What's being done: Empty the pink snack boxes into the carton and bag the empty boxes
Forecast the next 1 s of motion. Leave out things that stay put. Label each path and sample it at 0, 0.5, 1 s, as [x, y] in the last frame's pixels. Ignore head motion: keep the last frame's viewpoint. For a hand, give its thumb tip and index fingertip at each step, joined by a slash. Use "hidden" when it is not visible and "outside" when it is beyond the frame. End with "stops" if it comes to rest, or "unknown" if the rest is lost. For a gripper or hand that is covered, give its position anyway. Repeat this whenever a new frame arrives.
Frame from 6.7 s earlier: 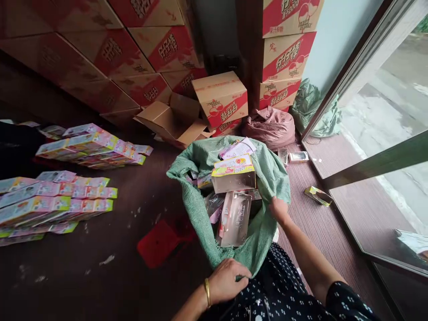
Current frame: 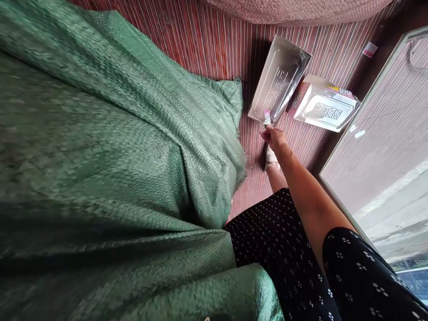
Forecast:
empty pink snack box with silver lining: [280, 80] [298, 114] hidden
right hand: [262, 124]/[266, 130] [304, 145]/[304, 154] unknown

